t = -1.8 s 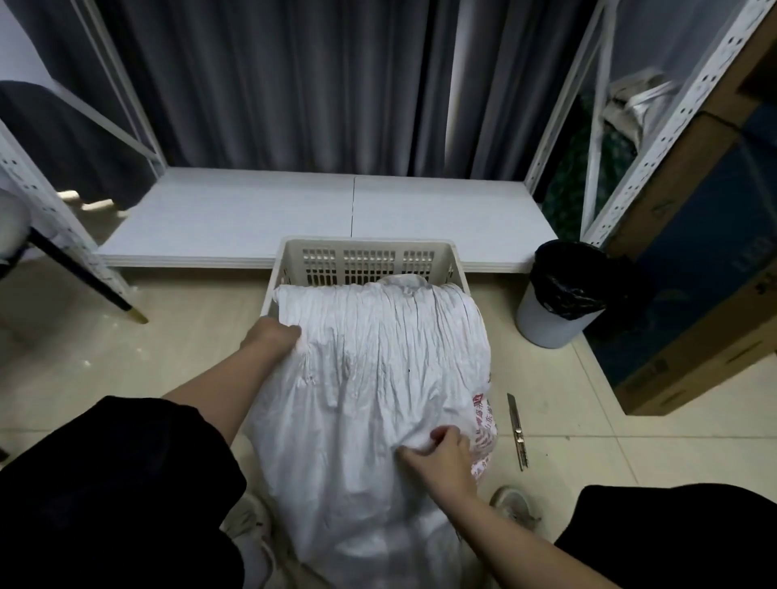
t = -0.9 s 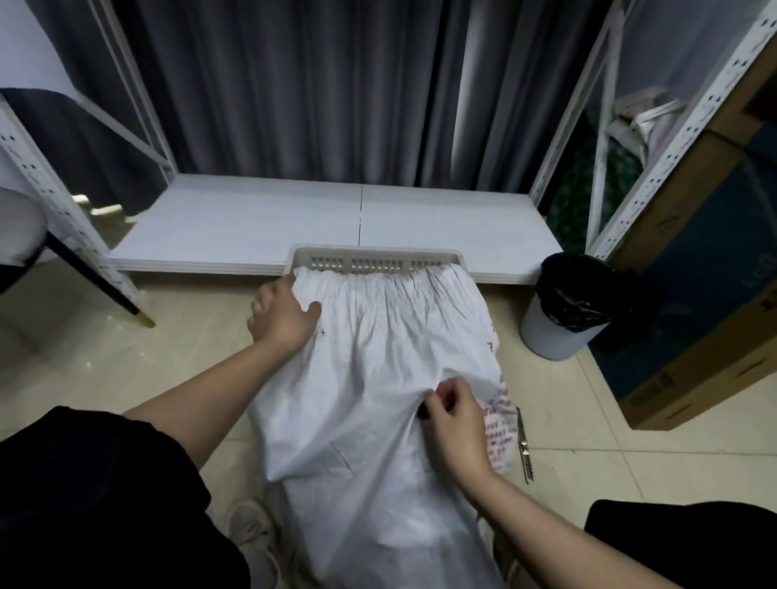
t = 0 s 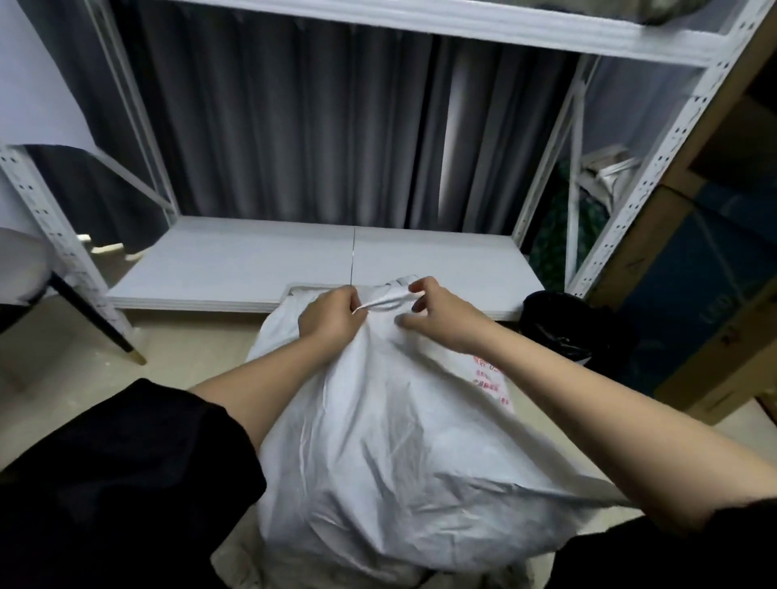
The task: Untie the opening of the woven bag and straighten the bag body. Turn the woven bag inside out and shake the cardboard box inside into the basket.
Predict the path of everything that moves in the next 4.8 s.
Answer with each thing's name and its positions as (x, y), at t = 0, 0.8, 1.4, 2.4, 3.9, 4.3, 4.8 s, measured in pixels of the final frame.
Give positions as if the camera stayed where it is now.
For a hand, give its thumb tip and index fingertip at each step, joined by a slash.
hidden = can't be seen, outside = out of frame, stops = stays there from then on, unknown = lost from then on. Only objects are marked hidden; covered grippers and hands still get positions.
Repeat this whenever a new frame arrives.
white woven bag with red print: (401, 431) (376, 400) (403, 341) (412, 306) (405, 205) (386, 228) (383, 251)
left hand: (361, 306)/(357, 311) (358, 270)/(345, 251) (363, 462)/(350, 381) (386, 318)/(383, 314) (276, 52)/(276, 66) (287, 80)/(288, 94) (249, 166)/(256, 170)
right hand: (397, 318)/(408, 297) (436, 287)/(448, 287) (505, 194)/(502, 200) (466, 221)/(484, 190) (564, 100)/(548, 95) (525, 128)/(511, 126) (554, 164)/(532, 138)

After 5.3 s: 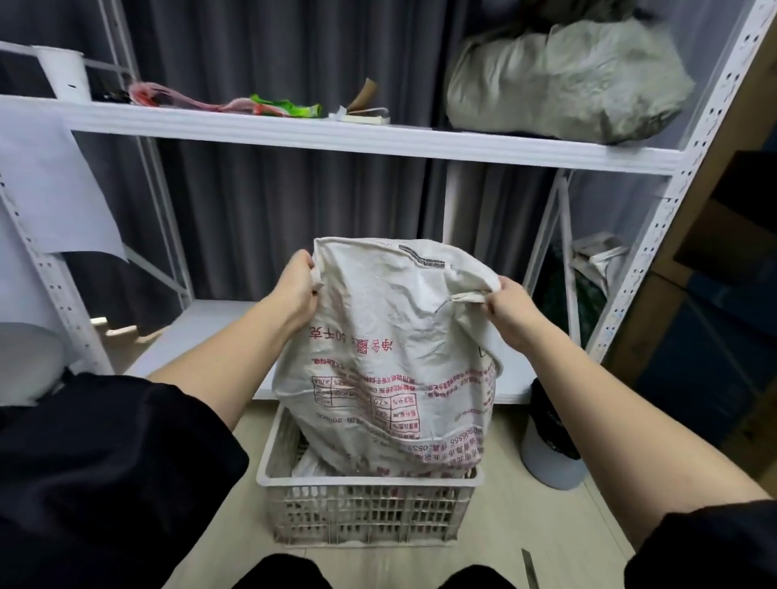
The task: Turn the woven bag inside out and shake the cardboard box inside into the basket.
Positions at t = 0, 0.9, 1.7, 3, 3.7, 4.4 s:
white woven bag with red print: (388, 358) (384, 393) (384, 325) (368, 373) (369, 370) (352, 363)
left hand: (316, 268)/(318, 271) (351, 347)/(356, 314) (317, 237)/(318, 226) (367, 296)/(367, 260) (332, 293)/(333, 289) (324, 305)/(326, 287)
right hand: (490, 308)/(466, 288) (412, 379)/(412, 346) (438, 231)/(447, 223) (420, 301)/(421, 301) (406, 355)/(410, 302) (418, 264)/(401, 252)

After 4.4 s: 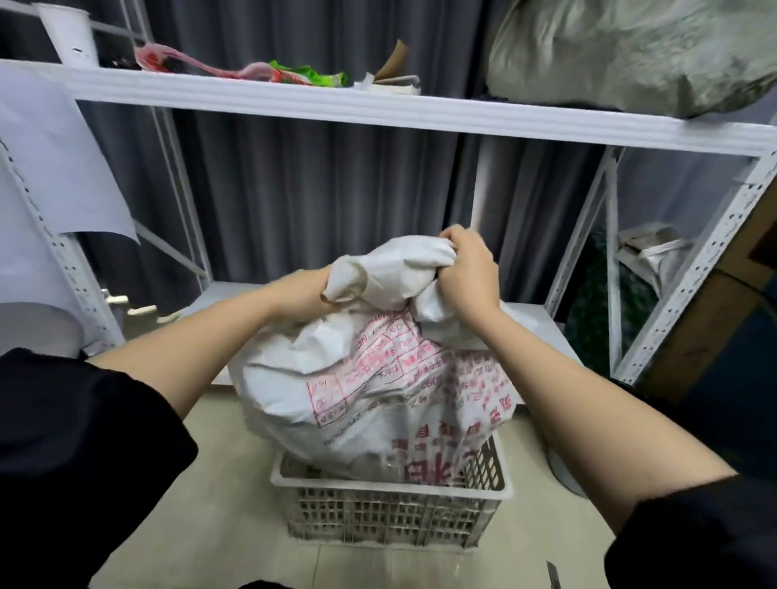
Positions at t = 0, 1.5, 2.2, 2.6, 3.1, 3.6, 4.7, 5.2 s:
white woven bag with red print: (376, 370) (404, 361) (410, 380) (388, 375) (411, 315) (416, 323) (424, 356) (422, 376)
left hand: (346, 304)/(348, 282) (381, 330)/(376, 305) (349, 296)/(353, 287) (352, 322)/(352, 309) (335, 200)/(346, 174) (349, 208)/(360, 182) (395, 259)/(403, 238) (388, 330)/(369, 300)
right hand: (456, 259)/(437, 244) (487, 235)/(482, 224) (452, 366)/(457, 300) (449, 304)/(452, 310) (485, 209)/(475, 199) (480, 222)/(477, 210) (477, 285)/(462, 258) (439, 350)/(427, 319)

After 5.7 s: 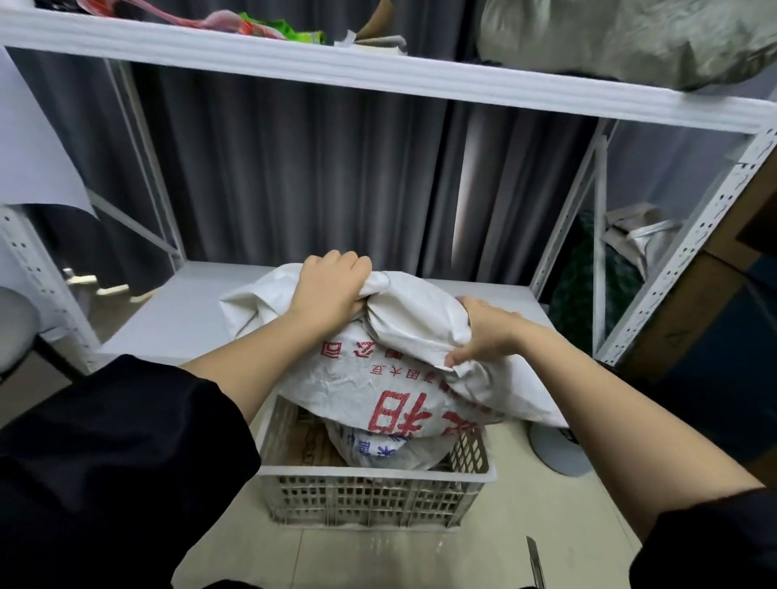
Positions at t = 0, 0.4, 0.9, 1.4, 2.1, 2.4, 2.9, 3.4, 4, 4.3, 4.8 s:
white woven bag with red print: (388, 364) (402, 358) (403, 296) (408, 294) (423, 330) (409, 316) (410, 301) (394, 264) (393, 315) (399, 342) (367, 349)
left hand: (354, 300)/(350, 282) (333, 296)/(346, 279) (335, 189)/(336, 182) (349, 170)/(336, 159) (308, 303)/(278, 222) (297, 207)/(296, 188) (270, 183)/(270, 181) (218, 116)/(209, 98) (369, 194)/(376, 134) (370, 266)/(366, 251) (340, 256)/(338, 240)
right hand: (442, 361)/(457, 302) (451, 290)/(455, 277) (484, 206)/(491, 197) (492, 187)/(496, 174) (514, 221)/(521, 227) (531, 226)/(536, 228) (545, 218)/(540, 202) (542, 156)/(533, 127) (516, 218)/(505, 197) (456, 279)/(454, 241) (450, 338)/(449, 282)

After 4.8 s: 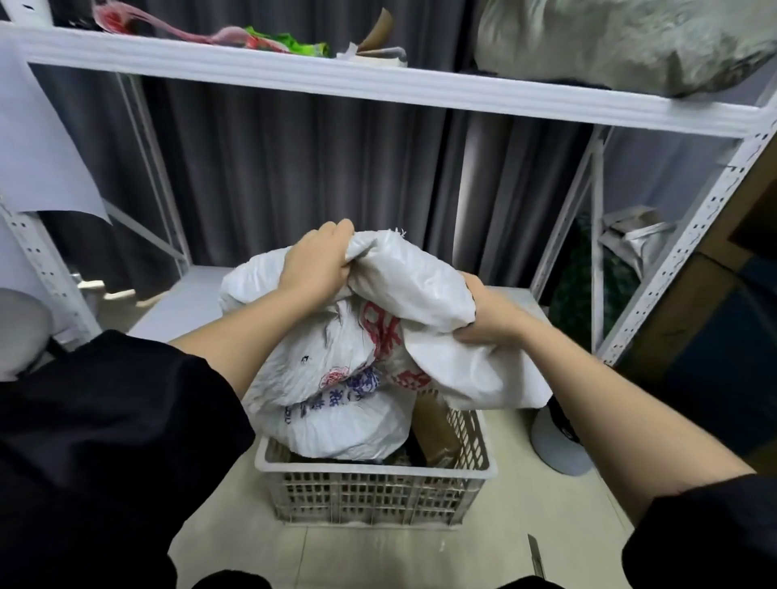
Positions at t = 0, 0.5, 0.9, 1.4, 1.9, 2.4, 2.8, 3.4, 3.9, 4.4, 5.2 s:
white woven bag with red print: (370, 346) (388, 343) (398, 298) (391, 318) (391, 292) (395, 262) (376, 335) (368, 361) (458, 320) (458, 295) (411, 294)
left hand: (344, 257)/(342, 242) (356, 286)/(353, 259) (353, 180)/(355, 168) (347, 185)/(353, 175) (341, 148)/(343, 126) (313, 84)/(327, 63) (332, 173)/(349, 152) (389, 310)/(417, 254) (404, 278)/(384, 219) (397, 237)/(383, 178) (358, 179)/(334, 111)
right hand: (450, 335)/(449, 282) (476, 274)/(478, 265) (521, 180)/(519, 158) (536, 177)/(523, 151) (527, 143)/(527, 109) (558, 53)/(541, 23) (469, 167)/(484, 159) (438, 299)/(451, 276) (471, 234)/(460, 214) (487, 206)/(478, 184) (468, 177)/(470, 109)

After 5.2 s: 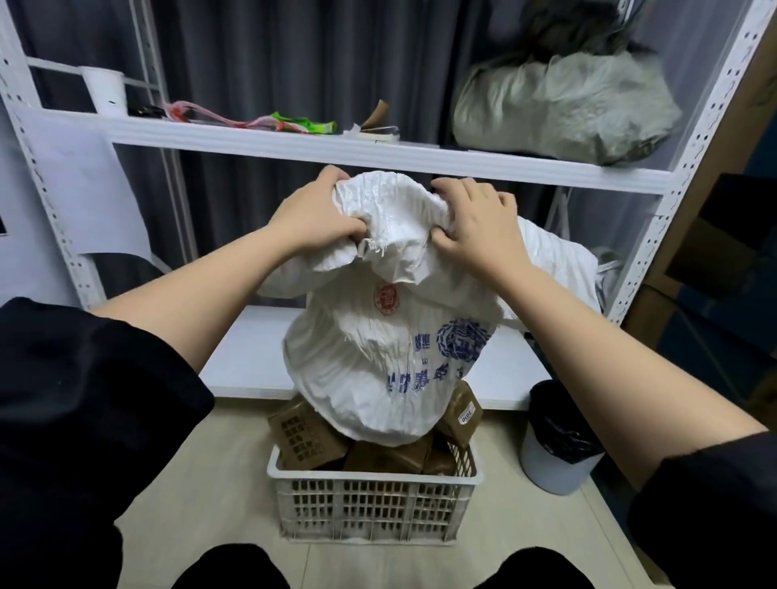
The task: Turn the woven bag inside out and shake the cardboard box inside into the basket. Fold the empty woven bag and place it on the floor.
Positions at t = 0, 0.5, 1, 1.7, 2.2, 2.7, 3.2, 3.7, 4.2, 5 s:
white woven bag with red print: (401, 304) (371, 258) (288, 220) (195, 318) (205, 390) (258, 378) (247, 355) (295, 372) (278, 344) (315, 367)
left hand: (364, 226)/(349, 183) (274, 146)/(244, 111) (175, 150)/(129, 108) (50, 173)/(68, 188) (79, 234)/(71, 265) (216, 309)/(182, 247) (168, 177)/(178, 210) (225, 313)/(190, 221) (120, 187)/(142, 206) (141, 220)/(129, 199)
right hand: (437, 224)/(437, 182) (487, 175)/(545, 120) (420, 184)/(450, 165) (331, 169)/(346, 170) (324, 213)/(335, 218) (325, 218)/(320, 199) (284, 212)/(283, 217) (341, 186)/(324, 183) (423, 130)/(362, 150) (420, 163)/(433, 159)

